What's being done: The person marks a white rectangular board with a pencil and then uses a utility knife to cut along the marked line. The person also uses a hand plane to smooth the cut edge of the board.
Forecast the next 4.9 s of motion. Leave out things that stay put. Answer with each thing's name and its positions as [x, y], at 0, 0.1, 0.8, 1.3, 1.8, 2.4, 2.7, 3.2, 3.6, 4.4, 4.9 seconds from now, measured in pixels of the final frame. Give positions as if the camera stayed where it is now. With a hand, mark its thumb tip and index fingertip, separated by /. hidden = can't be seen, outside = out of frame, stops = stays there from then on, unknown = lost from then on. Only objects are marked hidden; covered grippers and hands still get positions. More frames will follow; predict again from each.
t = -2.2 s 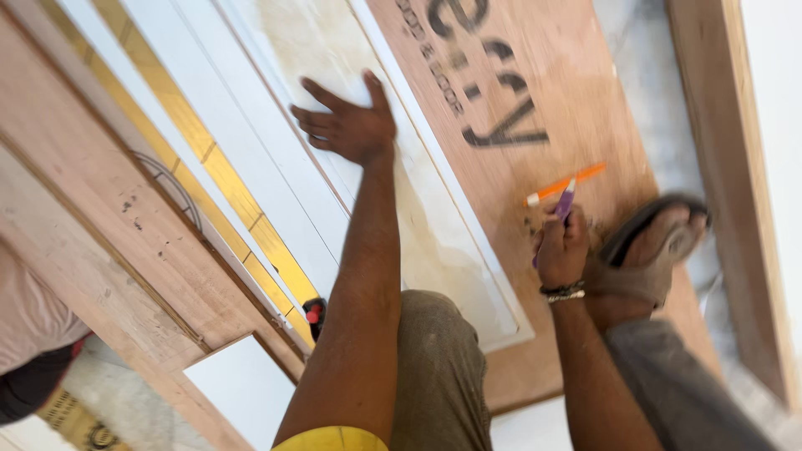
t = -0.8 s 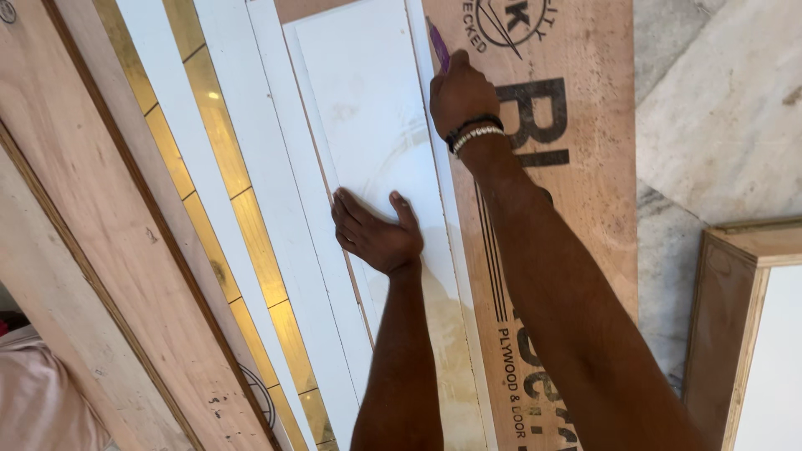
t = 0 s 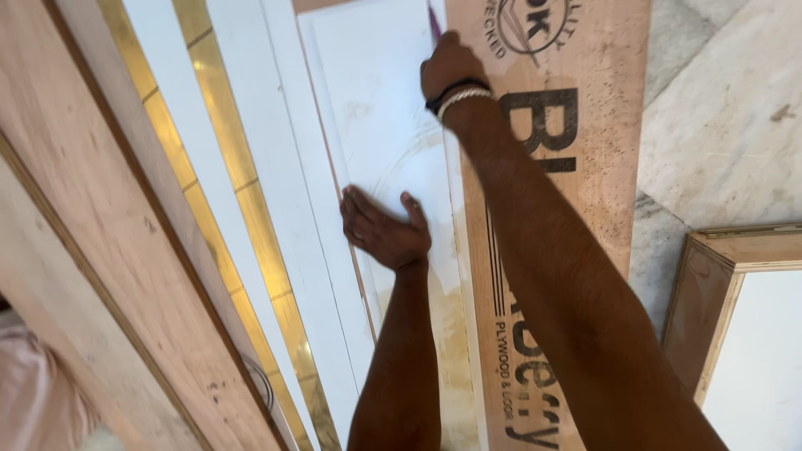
purple utility knife: [435, 28] [438, 18] [453, 145] [460, 256] [455, 322] [453, 231] [458, 339] [462, 415] [466, 421] outside [496, 449]
long stained white board: [414, 269] [413, 259] [415, 276] [430, 303] [418, 285] [403, 302] [402, 293] [404, 338] [404, 358] [424, 420] [432, 432]
left hand: [405, 190]/[350, 185] [405, 190]/[349, 185] [403, 191]/[347, 185] [407, 167]/[349, 162] [410, 245]/[361, 241] [415, 360]/[384, 335] [414, 355]/[381, 332] [411, 355]/[377, 339] [413, 415]/[385, 397] [412, 406]/[382, 394] [413, 408]/[385, 396]
right hand: [434, 53]/[452, 44] [434, 58]/[451, 52] [449, 171]/[463, 167] [457, 285]/[468, 275] [460, 348]/[465, 343] [450, 257]/[464, 252] [452, 358]/[465, 346] [463, 429]/[469, 424] [462, 434]/[467, 426] outside outside

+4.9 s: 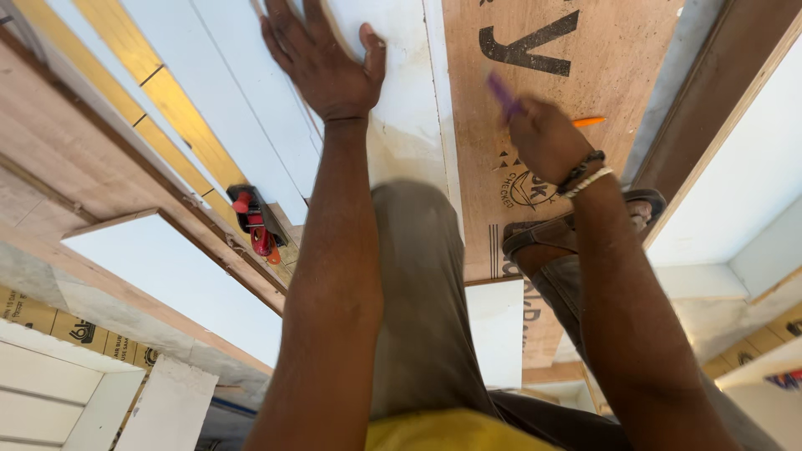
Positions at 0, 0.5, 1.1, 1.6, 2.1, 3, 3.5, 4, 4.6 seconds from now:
purple utility knife: [504, 96] [462, 92] [442, 188] [436, 184] [466, 222] [523, 257] [524, 235] stops
long stained white board: [399, 44] outside [389, 118] [373, 110] [372, 121] [400, 97] [428, 172] [414, 141] [410, 129]
left hand: [362, 25]/outside [356, 9]/outside [351, 77]/[288, 44] [342, 86]/[284, 51] [335, 82]/[271, 53] [454, 126]/[333, 117] [444, 103]/[335, 87] [451, 136]/[348, 129] [452, 137]/[345, 134]
right hand: [515, 130]/[496, 113] [467, 114]/[464, 112] [443, 206]/[453, 195] [443, 209]/[452, 205] [468, 237]/[471, 233] [519, 259]/[531, 248] [520, 246]/[533, 235] [517, 240]/[531, 229] [518, 239]/[532, 230]

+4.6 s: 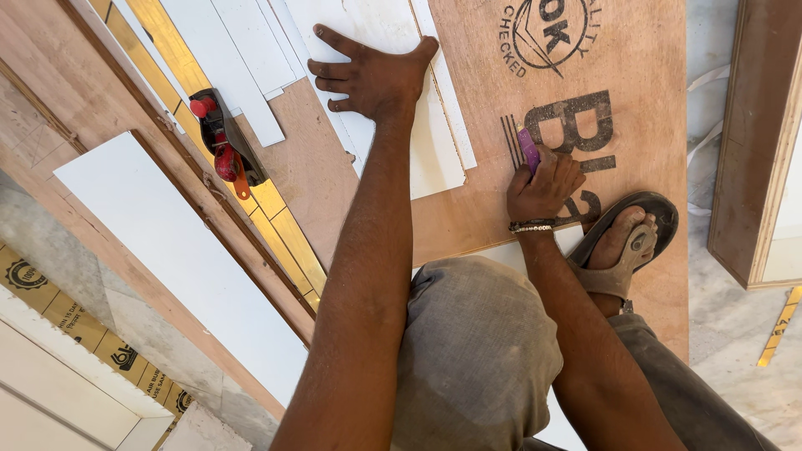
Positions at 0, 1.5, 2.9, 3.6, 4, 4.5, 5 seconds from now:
purple utility knife: [529, 150] [454, 177] [469, 179] [471, 173] [468, 148] [455, 117] [462, 125]
long stained white board: [373, 23] outside outside outside outside outside outside
left hand: [428, 44]/[313, 34] outside outside outside outside outside outside
right hand: [530, 164]/[542, 145] [444, 171]/[461, 152] [452, 180]/[463, 161] [454, 179]/[470, 161] [464, 156]/[471, 143] [459, 132]/[469, 120] [466, 136]/[474, 129]

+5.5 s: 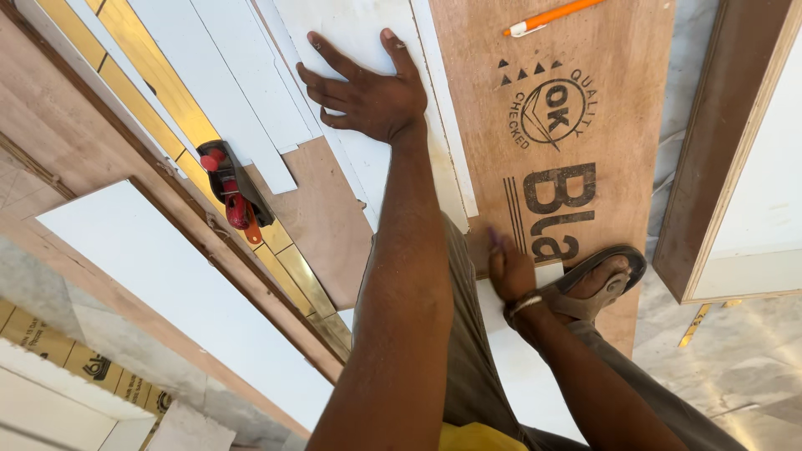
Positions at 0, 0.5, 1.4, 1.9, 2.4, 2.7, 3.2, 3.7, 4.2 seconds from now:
purple utility knife: [495, 239] [491, 207] [499, 180] [506, 178] [520, 42] [485, 8] [481, 15] [497, 8] [571, 67]
long stained white board: [351, 19] outside outside stops
thin white laminate strip: [429, 44] [429, 44] outside outside outside outside outside outside outside
left hand: [384, 33]/[307, 37] [394, 41]/[316, 42] [449, 62]/[411, 48] [470, 83]/[479, 88] [454, 89]/[463, 98] [454, 97]/[463, 107] [460, 92]/[477, 108] [454, 96]/[458, 125] [515, 113]/[518, 114]
right hand: [497, 244]/[494, 238] [457, 218]/[481, 205] [503, 187]/[482, 197] [480, 185]/[499, 194] [504, 46]/[487, 55] [465, 19]/[447, 39] [461, 34]/[480, 52] [464, 33]/[458, 49] [546, 89]/[550, 89]

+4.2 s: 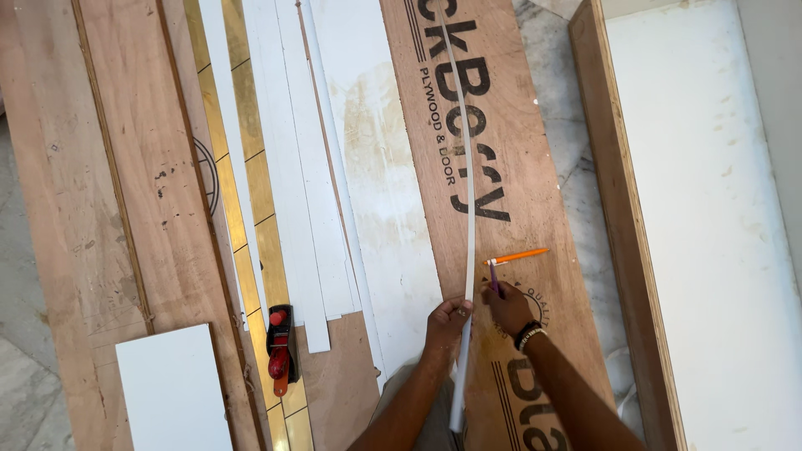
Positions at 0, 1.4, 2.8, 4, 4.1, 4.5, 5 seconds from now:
purple utility knife: [495, 281] [542, 327] stops
thin white laminate strip: [465, 125] [677, 171] [661, 157] [653, 177] [653, 170] [667, 163] [684, 226]
left hand: [471, 300]/[472, 303] [668, 301]/[661, 292] [684, 175]/[682, 167] [634, 233]/[653, 234] [641, 234]/[647, 233] [662, 240]/[670, 239] [687, 353]/[707, 352]
right hand: [485, 293]/[487, 294] [690, 444]/[704, 434] [668, 443]/[679, 437] [688, 448]/[710, 442] outside/[707, 447] outside/[702, 448] outside

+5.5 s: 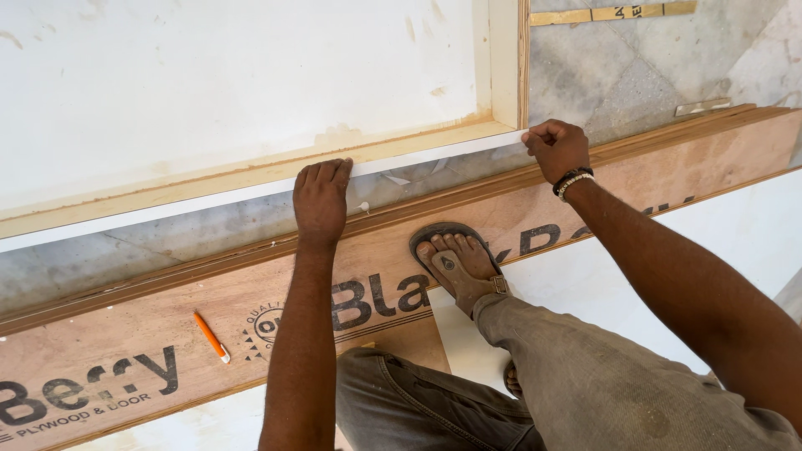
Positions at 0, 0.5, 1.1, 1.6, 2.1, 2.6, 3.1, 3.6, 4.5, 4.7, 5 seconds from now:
long stained white board: [188, 426] [188, 426] [188, 426] [188, 426] [188, 426] [188, 426] outside outside outside outside outside
thin white laminate strip: [163, 210] [95, 226] [92, 207] [39, 227] [91, 200] [95, 295] [150, 447] [119, 393] outside [190, 450] outside
left hand: [342, 175]/[345, 158] [323, 170]/[325, 152] [137, 222]/[124, 229] [104, 222]/[95, 227] [136, 238]/[134, 251] [330, 405]/[301, 419] [356, 404]/[353, 403] [356, 419]/[366, 404] outside/[420, 437] [409, 440]/[429, 430] [405, 435]/[426, 424]
right hand: [525, 135]/[527, 138] [512, 119]/[524, 116] [439, 169]/[443, 154] [437, 179]/[439, 164] [441, 205]/[435, 177] [398, 267]/[403, 249] [341, 396]/[361, 394] [343, 381]/[347, 364] [351, 412]/[343, 387] [351, 396]/[348, 376] [335, 412]/[338, 398]

